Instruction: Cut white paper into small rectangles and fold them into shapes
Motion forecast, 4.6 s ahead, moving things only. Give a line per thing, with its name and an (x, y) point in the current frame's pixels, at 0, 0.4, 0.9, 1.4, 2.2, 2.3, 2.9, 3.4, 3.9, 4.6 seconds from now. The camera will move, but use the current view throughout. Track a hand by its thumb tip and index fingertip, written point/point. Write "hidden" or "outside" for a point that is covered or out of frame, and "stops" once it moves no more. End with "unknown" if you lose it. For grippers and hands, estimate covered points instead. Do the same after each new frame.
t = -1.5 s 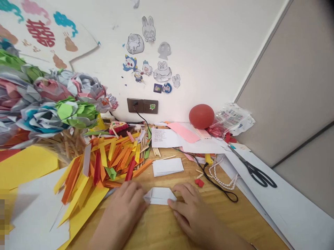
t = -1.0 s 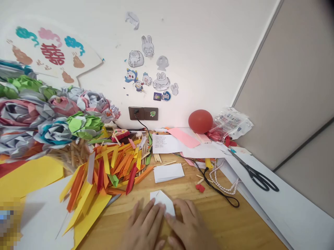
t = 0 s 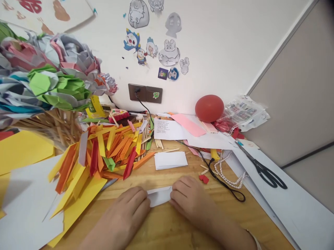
white folded paper strip: (160, 196) (160, 194) (158, 194) (159, 195) (159, 194) (159, 194) (159, 201) (157, 207) (162, 204) (163, 192)
left hand: (149, 207)/(148, 212) (149, 193)/(146, 204) (148, 195)/(141, 202) (147, 196)/(147, 191) (148, 191)/(142, 201) (147, 191)/(142, 198) (150, 201)/(146, 211) (153, 208)/(144, 220) (148, 209)/(138, 220) (150, 199)/(139, 213)
right hand: (170, 195)/(173, 202) (171, 190)/(172, 196) (166, 201)/(159, 200) (184, 198)/(171, 199) (168, 190)/(173, 192) (168, 190)/(173, 189) (161, 204)/(165, 199) (164, 209)/(166, 214) (172, 199)/(178, 209) (178, 184)/(183, 191)

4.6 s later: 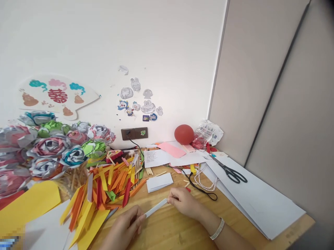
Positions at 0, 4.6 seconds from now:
white folded paper strip: (156, 208) (106, 171)
right hand: (168, 200)/(171, 204) (163, 221)/(162, 218)

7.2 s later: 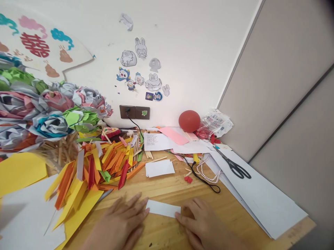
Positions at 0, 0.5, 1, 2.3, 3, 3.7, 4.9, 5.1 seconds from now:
small white paper rectangle: (163, 209) (148, 202) (156, 216) (153, 204) (153, 202) (154, 201) (156, 198) (155, 198)
left hand: (142, 225)/(152, 210) (131, 205)/(145, 198) (151, 216)/(153, 218) (144, 226)/(152, 233) (146, 226)/(151, 230) (152, 213)/(150, 221) (155, 209)/(151, 214) (153, 210)/(151, 214)
right hand: (189, 225)/(176, 218) (158, 216)/(155, 218) (165, 195)/(157, 195) (156, 218)/(153, 221) (157, 220)/(156, 220) (157, 217)/(159, 215) (159, 211)/(160, 211) (154, 218)/(158, 207)

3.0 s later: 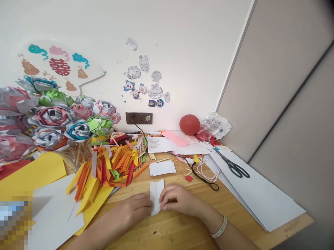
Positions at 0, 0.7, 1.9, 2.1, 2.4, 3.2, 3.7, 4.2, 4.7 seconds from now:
left hand: (150, 215)/(155, 220) (155, 206)/(154, 213) (158, 203)/(155, 208) (157, 204)/(155, 208) (157, 204)/(154, 207) (156, 204)/(151, 204) (145, 201)/(157, 197) (147, 201)/(154, 201) (142, 204)/(153, 205)
right hand: (160, 212)/(159, 213) (160, 211)/(162, 208) (162, 206)/(163, 205) (158, 212)/(161, 202) (157, 215)/(159, 199) (157, 213)/(161, 194) (164, 212)/(162, 189) (152, 226)/(152, 209) (158, 205)/(158, 207)

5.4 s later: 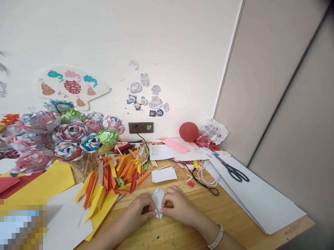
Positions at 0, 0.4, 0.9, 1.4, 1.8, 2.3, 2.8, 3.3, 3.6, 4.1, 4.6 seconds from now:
left hand: (157, 212)/(153, 216) (159, 216)/(156, 220) (158, 209)/(156, 214) (159, 206)/(156, 212) (158, 205)/(156, 212) (155, 205)/(155, 212) (154, 204)/(155, 211) (155, 204)/(155, 210) (154, 204)/(153, 209) stops
right hand: (159, 215)/(162, 210) (161, 215)/(162, 211) (162, 208)/(165, 208) (162, 206)/(164, 206) (164, 207)/(165, 206) (163, 206)/(164, 206) (159, 209)/(163, 207) (159, 209)/(163, 207) (158, 210)/(163, 206) (157, 216)/(162, 205) (158, 211)/(162, 205)

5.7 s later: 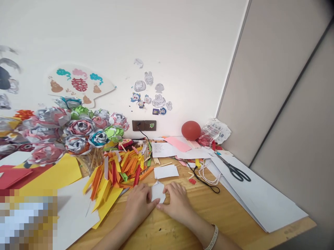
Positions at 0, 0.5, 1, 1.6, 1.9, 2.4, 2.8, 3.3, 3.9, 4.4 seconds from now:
small white paper rectangle: (158, 193) (161, 194) (160, 194) (157, 194) (158, 193) (158, 193) (157, 193) (159, 193) (158, 193) (161, 203)
left hand: (156, 199)/(150, 202) (150, 191)/(156, 190) (152, 196)/(154, 201) (148, 200)/(151, 201) (149, 196)/(151, 201) (151, 193)/(150, 197) (150, 193)/(148, 197) (151, 194)/(148, 199) (147, 193)/(147, 189) (157, 211)/(155, 216)
right hand: (159, 206)/(164, 194) (166, 206)/(165, 192) (167, 202)/(168, 197) (165, 198)/(166, 198) (167, 197)/(167, 198) (166, 194)/(168, 198) (160, 197)/(158, 196) (175, 201)/(164, 200) (176, 200)/(165, 201) (174, 196)/(163, 193)

